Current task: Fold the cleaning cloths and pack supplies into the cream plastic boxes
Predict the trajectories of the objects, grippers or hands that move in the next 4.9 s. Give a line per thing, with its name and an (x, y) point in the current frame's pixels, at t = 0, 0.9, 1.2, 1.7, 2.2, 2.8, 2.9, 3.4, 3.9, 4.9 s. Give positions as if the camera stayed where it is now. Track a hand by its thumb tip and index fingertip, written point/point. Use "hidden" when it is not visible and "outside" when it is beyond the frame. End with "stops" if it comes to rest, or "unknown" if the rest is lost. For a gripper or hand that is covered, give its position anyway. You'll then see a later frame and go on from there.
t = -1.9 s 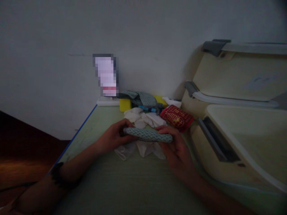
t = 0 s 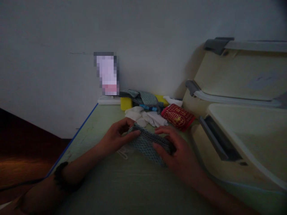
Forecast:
green patterned cleaning cloth with loop: (148, 145) (148, 144) (147, 144) (149, 144) (149, 143) (147, 140) (147, 140) (148, 137) (147, 139) (145, 136)
left hand: (139, 133)/(133, 132) (139, 135)/(140, 131) (138, 132)/(137, 132) (139, 132)/(136, 131) (138, 133)/(139, 126) (138, 131)/(138, 118) (140, 137)/(138, 118) (139, 135)/(138, 121) (139, 131)/(137, 119) (134, 128)/(136, 123)
right hand: (155, 145)/(154, 136) (158, 141)/(159, 143) (159, 138)/(160, 144) (160, 135)/(160, 141) (162, 135)/(161, 135) (151, 149)/(154, 142) (153, 147)/(155, 142) (157, 140)/(158, 130) (160, 136)/(158, 132) (155, 140)/(151, 136)

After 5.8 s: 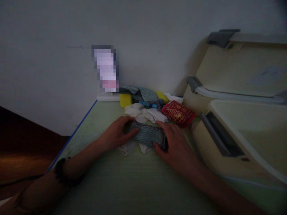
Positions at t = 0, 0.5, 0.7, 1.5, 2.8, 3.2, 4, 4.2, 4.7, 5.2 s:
left hand: (138, 130)/(136, 122) (135, 130)/(135, 116) (135, 133)/(137, 116) (139, 138)/(142, 134) (140, 140)/(143, 134) (138, 135)/(144, 134) (136, 134)/(139, 131) (135, 144)/(141, 141) (129, 146)/(144, 138) (134, 127)/(136, 118)
right hand: (156, 142)/(156, 123) (155, 144)/(156, 132) (158, 141)/(159, 133) (157, 142)/(156, 138) (156, 140)/(154, 135) (155, 141)/(155, 139) (153, 150)/(153, 148) (153, 155)/(152, 148) (155, 145)/(152, 141) (161, 139)/(157, 137)

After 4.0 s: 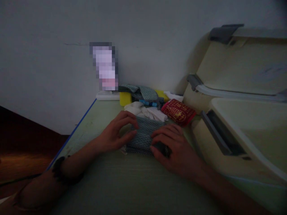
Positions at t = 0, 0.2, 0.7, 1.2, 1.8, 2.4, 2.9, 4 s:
left hand: (136, 132)/(138, 130) (134, 143)/(141, 139) (128, 145)/(144, 136) (134, 125)/(136, 116) (126, 113)/(134, 116) (138, 136)/(137, 144) (136, 133)/(139, 133) (134, 127)/(135, 121)
right hand: (153, 148)/(153, 146) (153, 154)/(151, 146) (155, 144)/(151, 140) (160, 138)/(157, 136) (157, 149)/(149, 139) (155, 149)/(151, 147) (157, 154)/(155, 156) (155, 136)/(154, 123)

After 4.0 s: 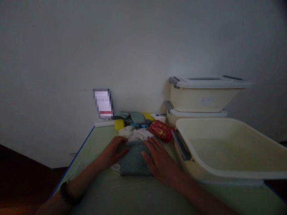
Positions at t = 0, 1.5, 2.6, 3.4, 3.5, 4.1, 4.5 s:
green patterned cleaning cloth with loop: (135, 158) (133, 152) (134, 155) (135, 148) (135, 147) (140, 146) (139, 142)
left hand: (128, 149)/(129, 143) (127, 147)/(128, 140) (118, 145)/(122, 155) (126, 141)/(122, 133) (125, 141)/(122, 132) (131, 154)/(132, 146) (130, 152)/(129, 140)
right hand: (143, 155)/(144, 143) (143, 148)/(140, 147) (156, 140)/(149, 151) (141, 164)/(141, 149) (143, 162)/(140, 153) (147, 155)/(149, 142) (148, 147)/(150, 134)

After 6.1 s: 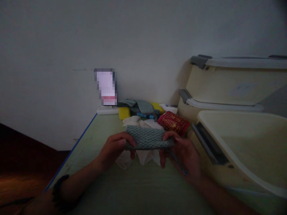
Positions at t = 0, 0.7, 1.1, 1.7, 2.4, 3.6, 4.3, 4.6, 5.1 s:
green patterned cleaning cloth with loop: (148, 138) (145, 142) (148, 147) (145, 152) (147, 162) outside (175, 147) (160, 159) (153, 154)
open cream plastic box: (243, 153) (243, 153) (243, 153) (243, 153) (243, 153) outside (177, 151) (187, 168) (198, 192)
left hand: (127, 141)/(134, 147) (140, 151)/(139, 143) (136, 142)/(140, 146) (140, 152)/(138, 144) (138, 141)/(133, 140) (223, 128)/(207, 117) (130, 137)/(127, 124) (130, 147)/(128, 128) (132, 158)/(132, 134)
right hand: (173, 137)/(166, 141) (156, 146)/(154, 140) (159, 140)/(156, 139) (154, 147)/(154, 147) (147, 162)/(147, 155) unknown

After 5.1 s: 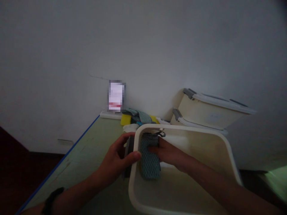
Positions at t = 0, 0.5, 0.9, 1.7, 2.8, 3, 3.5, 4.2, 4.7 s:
green patterned cleaning cloth with loop: (150, 157) (148, 153) (146, 150) (147, 149) (146, 149) (146, 148) (146, 148) (145, 148) (145, 153)
open cream plastic box: (183, 171) (183, 174) (178, 167) (178, 166) (179, 168) (178, 168) (178, 166) (179, 165) (182, 168)
left hand: (140, 153)/(138, 137) (141, 155)/(138, 139) (141, 153)/(137, 137) (141, 152)/(137, 138) (138, 144)/(141, 145) (138, 144)/(140, 145) (137, 144)/(139, 146) (136, 146)/(138, 147) (138, 142)/(140, 150)
right hand: (147, 148)/(142, 142) (147, 169)/(142, 159) (143, 165)/(138, 144) (150, 170)/(146, 168) (148, 164)/(143, 143) (148, 164)/(142, 143) (151, 159)/(147, 144) (149, 155)/(150, 159) (154, 162)/(157, 165)

